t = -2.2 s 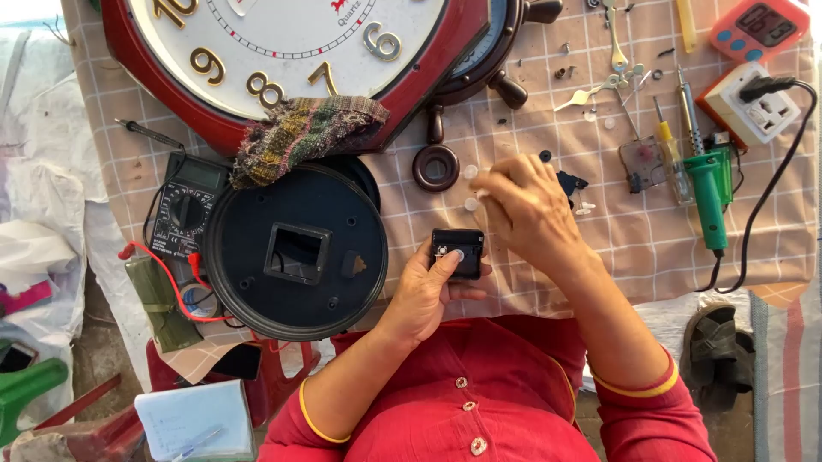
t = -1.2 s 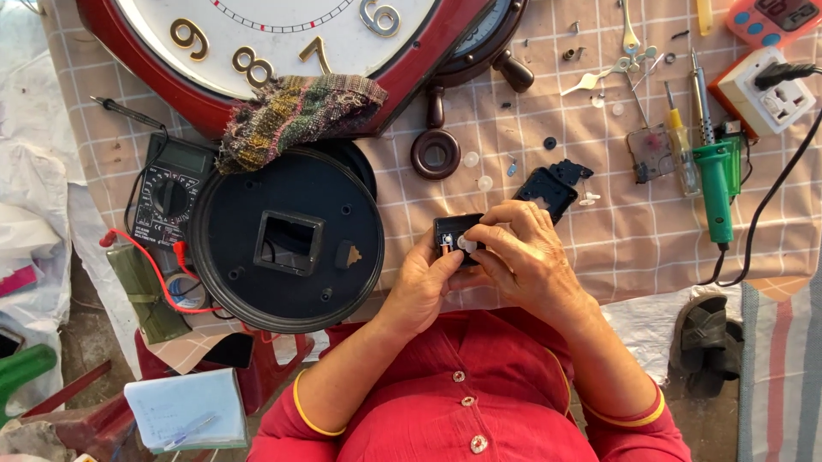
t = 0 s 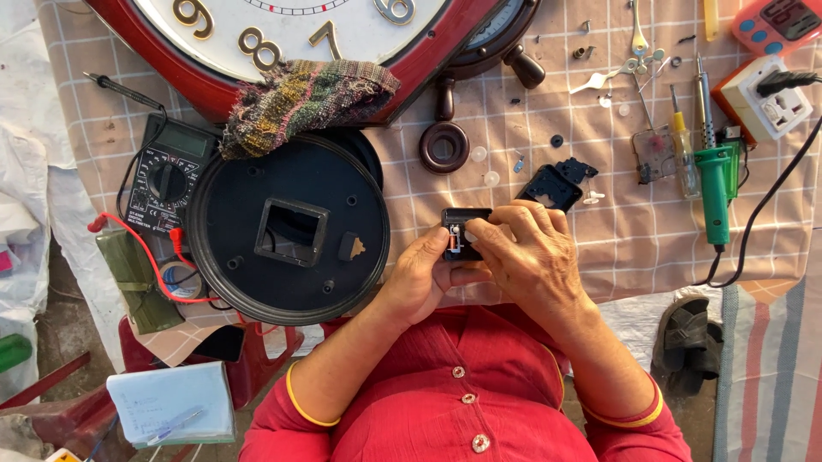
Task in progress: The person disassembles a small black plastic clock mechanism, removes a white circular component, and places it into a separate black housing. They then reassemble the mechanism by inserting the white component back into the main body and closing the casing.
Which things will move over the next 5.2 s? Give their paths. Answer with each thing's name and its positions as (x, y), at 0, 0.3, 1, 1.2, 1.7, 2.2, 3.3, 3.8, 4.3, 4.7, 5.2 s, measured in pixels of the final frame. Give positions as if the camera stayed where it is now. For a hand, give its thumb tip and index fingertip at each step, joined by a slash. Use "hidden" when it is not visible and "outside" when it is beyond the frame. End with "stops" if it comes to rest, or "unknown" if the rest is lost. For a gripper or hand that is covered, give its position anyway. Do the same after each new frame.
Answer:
white gear with stem: (471, 235) (471, 233) (469, 231) (469, 232) (468, 232) (471, 234) hidden hidden (496, 242) (483, 241) (477, 241)
translucent white plastic gear: (479, 154) (479, 154) (479, 154) (479, 155) (488, 166) (496, 176) stops
left hand: (444, 231)/(475, 222) (439, 228)/(471, 223) (442, 227)/(474, 221) (441, 228)/(470, 221) (445, 230)/(468, 215) (444, 230)/(474, 214) (448, 233)/(467, 205) (449, 233)/(469, 206) (457, 245)/(468, 205) (461, 248)/(468, 202) (462, 252)/(468, 204)
right hand: (475, 236)/(473, 228) (500, 240)/(487, 234) (520, 190)/(507, 175) (490, 162)/(481, 141) (499, 181)/(493, 174) (474, 234)/(467, 220) (494, 235)/(494, 224) (488, 240)/(490, 224) (491, 245)/(493, 233) (482, 246)/(484, 232) (478, 246)/(478, 232)

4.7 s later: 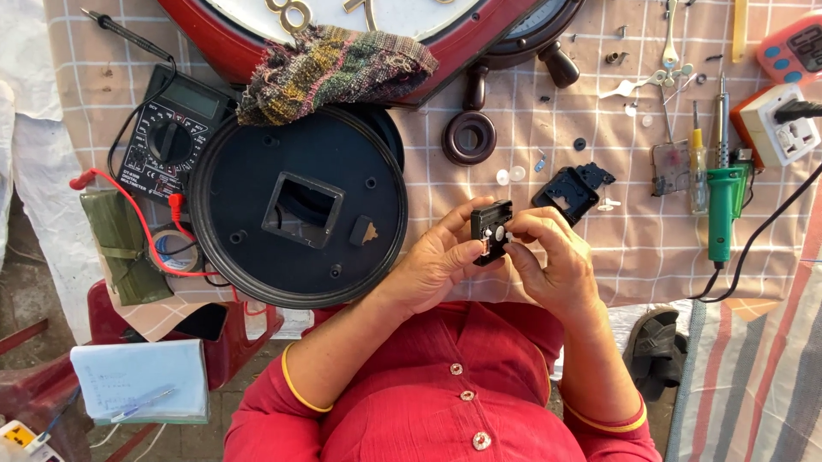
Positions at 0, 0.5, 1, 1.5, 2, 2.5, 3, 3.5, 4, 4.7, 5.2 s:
translucent white plastic gear: (518, 173) (518, 173) (518, 173) (518, 173) (518, 173) (518, 173) (518, 173) (528, 191) (540, 211) hidden hidden
left hand: (483, 241)/(491, 195) (485, 246)/(491, 198) (484, 245)/(491, 198) (485, 247)/(490, 198) (481, 244)/(493, 205) (470, 231)/(494, 205) (463, 225)/(499, 213) (455, 224)/(496, 217) stops
right hand: (504, 241)/(508, 228) (501, 241)/(503, 227) (504, 240)/(503, 225) (500, 237)/(498, 224) (498, 241)/(493, 230) (494, 239)/(490, 225) (575, 184)/(569, 172) (514, 188)/(510, 165) (561, 210)/(546, 209) (577, 168)/(567, 158) (530, 170)/(522, 161)

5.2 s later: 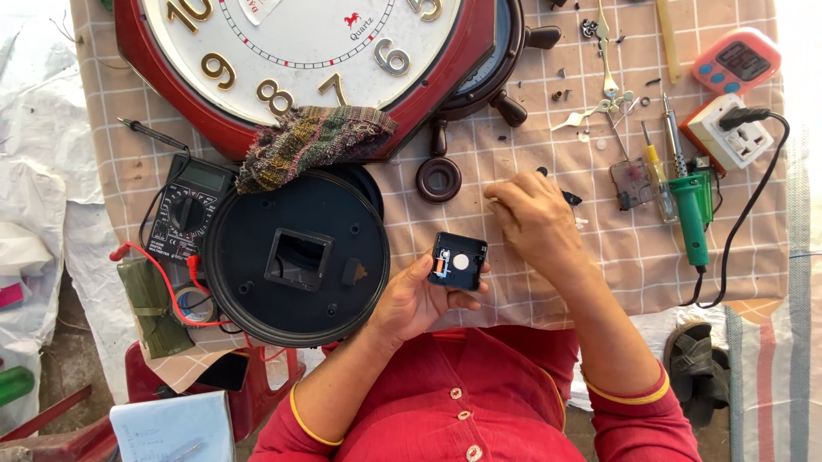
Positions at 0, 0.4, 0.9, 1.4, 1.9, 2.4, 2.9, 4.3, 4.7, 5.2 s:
translucent white plastic gear: (487, 203) (503, 228) (498, 238) (467, 257) (457, 250) (479, 262) hidden (470, 254) stops
left hand: (429, 256)/(463, 250) (429, 255)/(465, 247) (427, 255)/(463, 248) (428, 258)/(463, 245) (434, 260)/(464, 242) (434, 260)/(463, 239) (433, 258)/(461, 241) (439, 265)/(459, 228) stops
right hand: (493, 201)/(484, 194) (508, 219)/(496, 222) (498, 232)/(497, 231) (471, 257)/(471, 257) (459, 251)/(455, 250) (470, 257)/(466, 262) (504, 230)/(487, 223) (459, 249)/(460, 249) (452, 251)/(452, 251) (450, 253)/(451, 251)

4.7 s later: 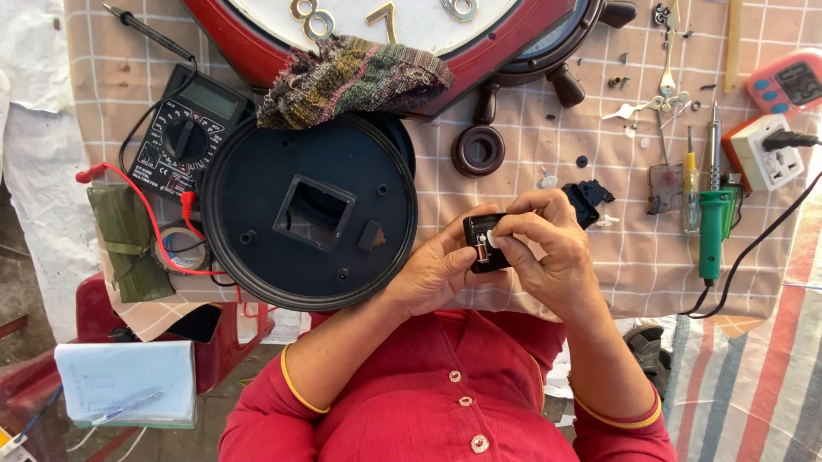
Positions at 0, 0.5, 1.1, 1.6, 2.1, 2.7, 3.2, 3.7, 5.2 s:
translucent white plastic gear: (493, 239) (491, 238) (495, 239) (487, 237) (486, 237) (487, 236) (487, 238) (502, 221) hidden
right hand: (496, 234)/(496, 233) (494, 235)/(494, 233) (498, 238)/(498, 235) (491, 233)/(492, 233) (487, 233)/(488, 233) (484, 237)/(489, 238) (489, 242)/(491, 237) (533, 221)/(525, 215) (546, 212)/(548, 211)

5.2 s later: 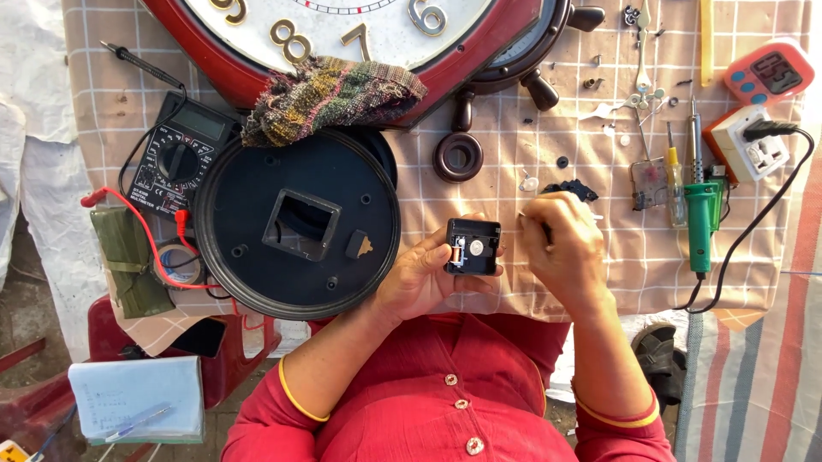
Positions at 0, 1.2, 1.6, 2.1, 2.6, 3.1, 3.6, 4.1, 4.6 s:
white gear with stem: hidden (503, 251) (481, 251) (480, 252) (478, 252) (480, 254) (481, 256) (474, 248) (472, 247)
right hand: (525, 214)/(526, 213) (512, 247)/(507, 248) (494, 244)/(490, 248) (492, 244)/(487, 247) (490, 247)/(487, 250) (488, 251)/(489, 250) (486, 248)/(486, 245) (485, 252)/(482, 245) (477, 251)/(476, 244)

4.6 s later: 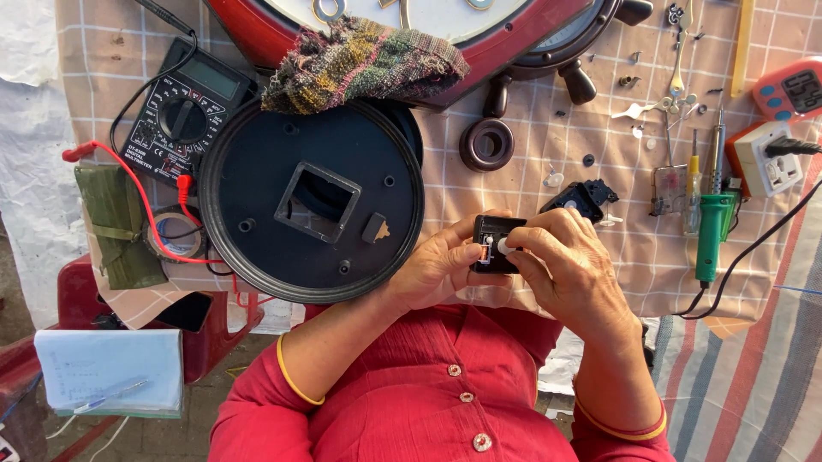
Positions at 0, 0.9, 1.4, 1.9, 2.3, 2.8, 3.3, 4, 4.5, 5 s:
small black clock mechanism: (497, 244) (518, 238) (547, 208) (553, 215) (549, 220) (536, 218) (537, 224) (535, 224) (538, 220) (545, 210)
translucent white plastic gear: (570, 205) (570, 205) (570, 205) (568, 212) (602, 217) (551, 219) hidden hidden (529, 205) (511, 200)
left hand: (481, 245)/(505, 211) (489, 232)/(525, 208) (518, 200)/(558, 192) (524, 207)/(561, 194) (522, 213)/(559, 203) (515, 207)/(545, 194) (521, 209)/(549, 194) stops
right hand: (510, 250)/(508, 241) (625, 201)/(625, 194) (626, 212)/(621, 210) (582, 219)/(591, 202) (624, 215)/(617, 211) (567, 209)/(560, 202) (546, 206)/(546, 206) (535, 205)/(541, 206) (542, 199)/(541, 194) (628, 194)/(621, 193)

